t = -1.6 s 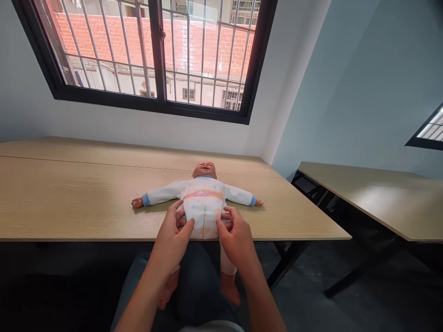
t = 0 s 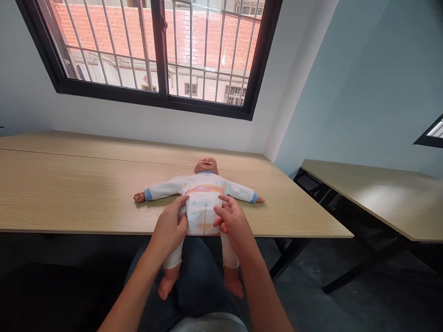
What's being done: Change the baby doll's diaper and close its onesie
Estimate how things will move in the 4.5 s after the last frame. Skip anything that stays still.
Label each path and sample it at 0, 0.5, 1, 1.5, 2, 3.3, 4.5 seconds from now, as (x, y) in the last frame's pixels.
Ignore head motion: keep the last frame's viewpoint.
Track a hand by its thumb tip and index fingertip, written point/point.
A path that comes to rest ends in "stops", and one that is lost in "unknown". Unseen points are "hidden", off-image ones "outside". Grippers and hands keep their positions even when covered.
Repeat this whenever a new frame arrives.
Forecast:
left hand: (185, 214)/(190, 195) (196, 220)/(193, 202) (204, 219)/(198, 200) unknown
right hand: (216, 205)/(218, 196) (214, 217)/(219, 207) (208, 218)/(213, 207) (206, 220)/(213, 205) (215, 214)/(217, 206) (226, 206)/(223, 209) (229, 194)/(228, 197)

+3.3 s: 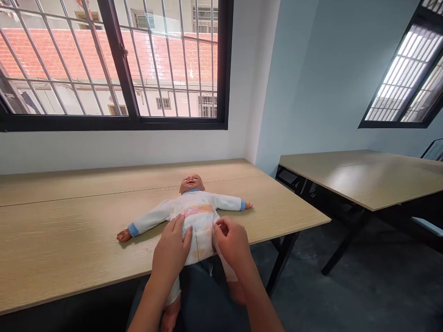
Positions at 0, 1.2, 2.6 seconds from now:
left hand: (190, 226)/(186, 214) (209, 220)/(216, 212) (211, 224)/(215, 216)
right hand: (215, 224)/(213, 227) (218, 209)/(217, 212) (214, 212)/(213, 213)

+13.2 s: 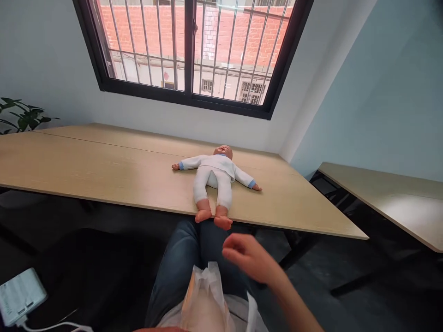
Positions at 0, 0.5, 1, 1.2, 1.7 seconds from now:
white patterned diaper: hidden (209, 291) (220, 286) (218, 286) (211, 273)

